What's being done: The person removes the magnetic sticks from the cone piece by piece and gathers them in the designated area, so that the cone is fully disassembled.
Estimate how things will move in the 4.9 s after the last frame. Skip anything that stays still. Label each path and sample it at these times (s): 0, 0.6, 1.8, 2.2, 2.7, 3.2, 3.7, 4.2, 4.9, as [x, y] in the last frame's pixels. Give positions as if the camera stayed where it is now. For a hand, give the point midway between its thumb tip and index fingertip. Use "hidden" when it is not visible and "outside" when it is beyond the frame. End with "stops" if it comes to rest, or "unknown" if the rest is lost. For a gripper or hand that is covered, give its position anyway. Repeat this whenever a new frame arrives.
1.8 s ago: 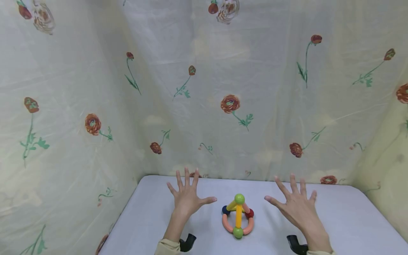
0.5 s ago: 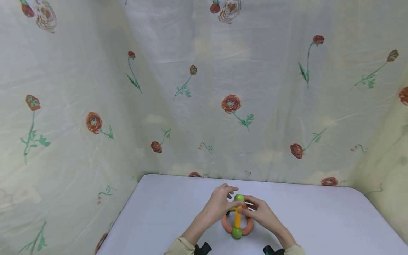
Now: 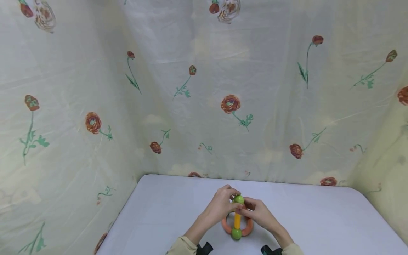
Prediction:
green magnetic ball: [239, 200] [240, 207] [239, 206] [239, 205] [239, 205] [238, 205] [233, 198] [209, 184] [196, 189]
left hand: [244, 196] [244, 202] [244, 202] [245, 203] [245, 203] [244, 201] [237, 192] [215, 179] [203, 184]

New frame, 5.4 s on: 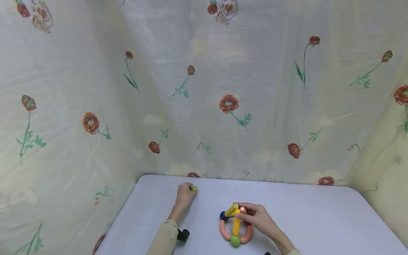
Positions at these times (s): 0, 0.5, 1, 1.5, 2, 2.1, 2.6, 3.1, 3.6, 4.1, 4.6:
straight yellow magnetic stick: [231, 210] [231, 210] [231, 210] [226, 207] [210, 213] [209, 213] [209, 219] stops
straight orange magnetic stick: [237, 223] [236, 223] [237, 223] [236, 223] [236, 223] [236, 223] [236, 223] [236, 222] [236, 230] [236, 252] [236, 252]
left hand: [200, 184] [222, 190] [236, 205] [230, 200] [213, 206] [211, 208] [215, 208] [240, 214] [240, 225] [242, 253] [239, 243]

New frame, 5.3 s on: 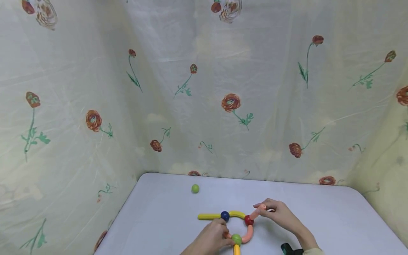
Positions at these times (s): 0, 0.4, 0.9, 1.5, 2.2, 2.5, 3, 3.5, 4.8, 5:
straight pink magnetic stick: [258, 212] [265, 216] [263, 221] [263, 221] hidden hidden hidden hidden hidden hidden
left hand: [235, 234] [233, 232] [233, 231] [233, 231] [232, 230] [232, 230] [232, 228] [222, 213] stops
right hand: [256, 204] [265, 210] [266, 215] [263, 213] [250, 211] [248, 211] stops

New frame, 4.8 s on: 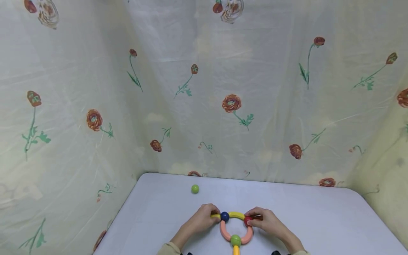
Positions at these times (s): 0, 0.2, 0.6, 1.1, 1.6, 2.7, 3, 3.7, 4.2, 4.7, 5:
straight yellow magnetic stick: [214, 216] [214, 216] [214, 216] [215, 216] [214, 216] [200, 208] [198, 207] [195, 207] stops
left hand: [224, 212] [224, 212] [223, 212] [223, 212] [222, 213] [211, 205] [209, 204] [210, 200] [226, 214] [239, 236] [242, 241]

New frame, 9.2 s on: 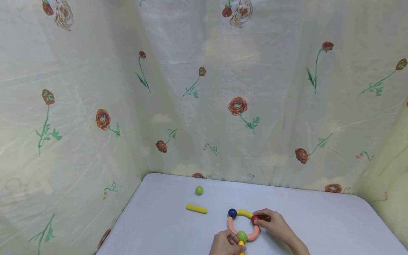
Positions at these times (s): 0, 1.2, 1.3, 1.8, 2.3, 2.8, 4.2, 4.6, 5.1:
straight orange magnetic stick: [241, 248] [239, 247] [240, 246] [240, 246] [241, 246] [237, 247] [201, 218] stops
left hand: [244, 237] [244, 236] [245, 236] [245, 239] [245, 239] [243, 241] [209, 214] [209, 213] [214, 208]

